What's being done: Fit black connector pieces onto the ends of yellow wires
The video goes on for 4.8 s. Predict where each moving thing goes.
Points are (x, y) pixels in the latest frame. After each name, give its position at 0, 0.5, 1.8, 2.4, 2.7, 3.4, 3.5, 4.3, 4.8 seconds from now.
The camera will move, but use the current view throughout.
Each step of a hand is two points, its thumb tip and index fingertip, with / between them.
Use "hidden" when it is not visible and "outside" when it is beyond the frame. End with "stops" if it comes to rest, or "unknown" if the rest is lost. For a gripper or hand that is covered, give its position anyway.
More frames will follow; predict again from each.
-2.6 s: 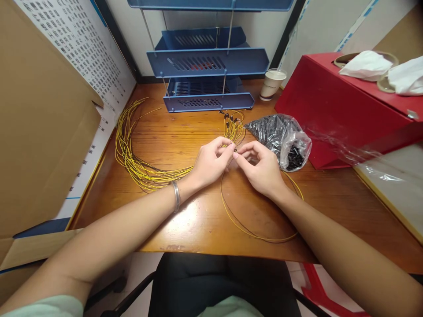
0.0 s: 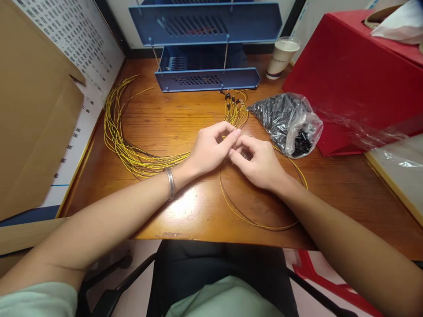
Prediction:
left hand: (243, 131)/(238, 142) (246, 134)/(241, 144) (247, 127)/(236, 148) (235, 122)/(218, 145) (238, 124)/(219, 148) (239, 133)/(225, 151) (239, 133)/(224, 152) (242, 135)/(226, 153) (219, 118)/(216, 144)
right hand: (230, 153)/(236, 159) (229, 154)/(239, 161) (231, 155)/(235, 161) (232, 151)/(233, 151) (232, 147)/(233, 144) (234, 146)/(230, 148) (234, 148)/(231, 151) (238, 143)/(234, 145) (236, 143)/(231, 142)

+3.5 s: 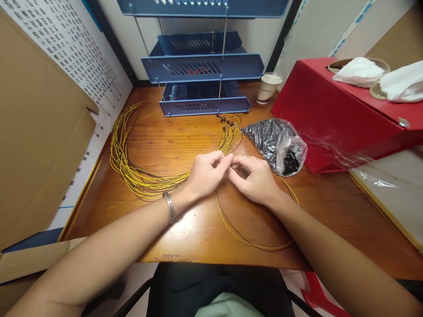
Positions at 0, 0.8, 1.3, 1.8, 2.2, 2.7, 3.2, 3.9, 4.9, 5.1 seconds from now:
single yellow wire: (251, 245) (251, 246) (250, 248) (251, 248) (248, 247) (250, 249) (247, 249) (234, 225) (217, 205) (217, 205)
small black connector: hidden hidden (230, 163) (231, 163) (233, 159) (233, 164) (229, 162) (236, 154) stops
left hand: (234, 157)/(221, 173) (236, 159)/(223, 174) (215, 145)/(213, 167) (230, 151)/(222, 175) (209, 132)/(209, 157) (232, 159)/(223, 180) (227, 156)/(224, 182) (190, 127)/(203, 150) (214, 144)/(206, 163) (221, 158)/(207, 171)
right hand: (230, 169)/(228, 172) (233, 165)/(230, 167) (231, 166)/(227, 165) (232, 164)/(228, 163) (233, 161)/(230, 159) (231, 164)/(229, 166) (230, 164)/(225, 161) (236, 157)/(231, 154) (236, 159)/(233, 158) (237, 160)/(234, 159)

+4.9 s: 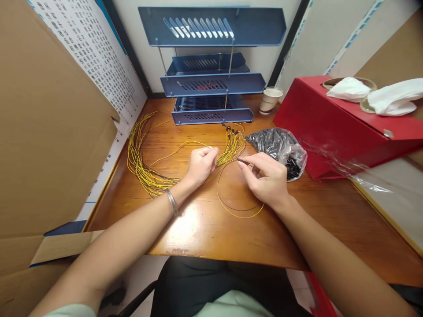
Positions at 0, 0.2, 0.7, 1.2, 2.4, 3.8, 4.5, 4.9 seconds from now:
single yellow wire: (223, 204) (223, 204) (218, 188) (218, 191) (215, 187) (217, 160) (214, 162) (214, 169)
small black connector: (241, 160) (241, 160) (235, 167) (231, 173) (233, 168) (232, 169) stops
left hand: (221, 149)/(213, 166) (227, 162)/(214, 173) (208, 138)/(204, 161) (225, 145)/(217, 176) (217, 139)/(221, 159) (205, 140)/(209, 150) (191, 140)/(196, 151) (199, 139)/(197, 156)
right hand: (241, 163)/(238, 162) (241, 164)/(239, 163) (235, 172)/(233, 171) (232, 176)/(230, 177) stops

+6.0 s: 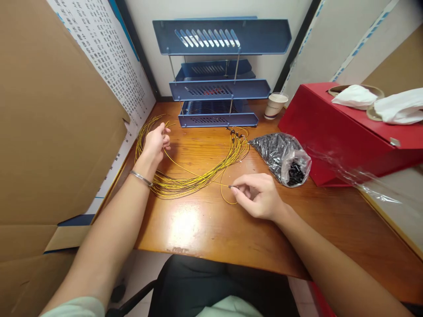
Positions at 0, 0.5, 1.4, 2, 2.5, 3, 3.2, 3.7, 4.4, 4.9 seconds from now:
single yellow wire: (192, 173) (188, 168) (171, 164) (162, 172) (217, 149) (228, 180) (207, 161) (236, 179) (202, 206) (200, 214)
small black connector: (231, 187) (229, 185) (231, 176) (234, 171) (235, 169) (241, 164) (234, 169) (239, 163) (246, 159) (242, 162)
left hand: (165, 125)/(169, 132) (152, 127)/(149, 125) (224, 175)/(215, 182) (227, 176)/(225, 179) (231, 180)/(223, 186) (233, 185)/(223, 187) (231, 183)/(226, 187) (233, 184)/(223, 188) (230, 184)/(221, 190) (232, 181)/(224, 187)
right hand: (234, 189)/(235, 195) (231, 187)/(233, 193) (233, 177)/(231, 179) (236, 174)/(233, 173) (237, 170)/(234, 169) (236, 164)/(241, 158) (226, 172)/(233, 168) (234, 165)/(240, 163) (239, 163)/(245, 161) (236, 165)/(243, 163)

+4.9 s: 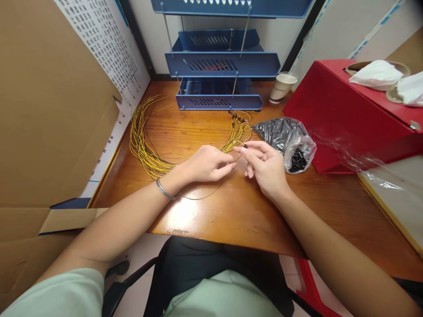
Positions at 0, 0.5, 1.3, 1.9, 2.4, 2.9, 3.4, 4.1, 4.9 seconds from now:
single yellow wire: (200, 198) (199, 200) (201, 206) (205, 208) (206, 212) (206, 203) (199, 194) hidden hidden
small black connector: (245, 146) (246, 145) (243, 147) (243, 147) (236, 153) (244, 145) (245, 135) hidden hidden
left hand: (233, 166)/(223, 173) (236, 165)/(227, 172) (235, 164)/(228, 172) (233, 156)/(226, 163) (235, 153)/(231, 161) (241, 161)/(233, 164) (235, 168)/(224, 174) (239, 131)/(228, 135) (225, 155)/(222, 152)
right hand: (239, 148)/(245, 148) (241, 147)/(246, 146) (239, 150)/(241, 148) (235, 151)/(240, 148) (228, 159)/(233, 153) (235, 153)/(241, 143) (246, 141)/(255, 135) (299, 149)/(297, 152) (292, 160)/(290, 157)

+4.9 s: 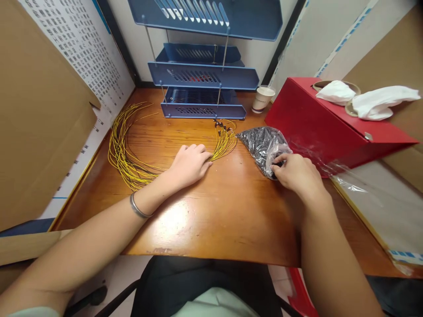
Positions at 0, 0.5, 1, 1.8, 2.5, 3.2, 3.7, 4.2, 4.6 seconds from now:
single yellow wire: hidden hidden hidden hidden hidden hidden (201, 170) (200, 173) (225, 169)
left hand: (212, 163)/(209, 161) (210, 160)/(209, 162) (211, 161)/(208, 163) (209, 164)/(204, 166) (229, 143)/(232, 143) (234, 140)/(231, 141) (235, 134)/(234, 134) (232, 152)/(230, 141) (201, 174)/(201, 163)
right hand: (274, 167)/(272, 164) (276, 164)/(275, 164) (273, 163)/(272, 160) (277, 153)/(275, 151) (278, 159)/(278, 157) (263, 152)/(260, 152) (250, 149)/(251, 143) (234, 152)/(225, 163) (257, 137)/(243, 160)

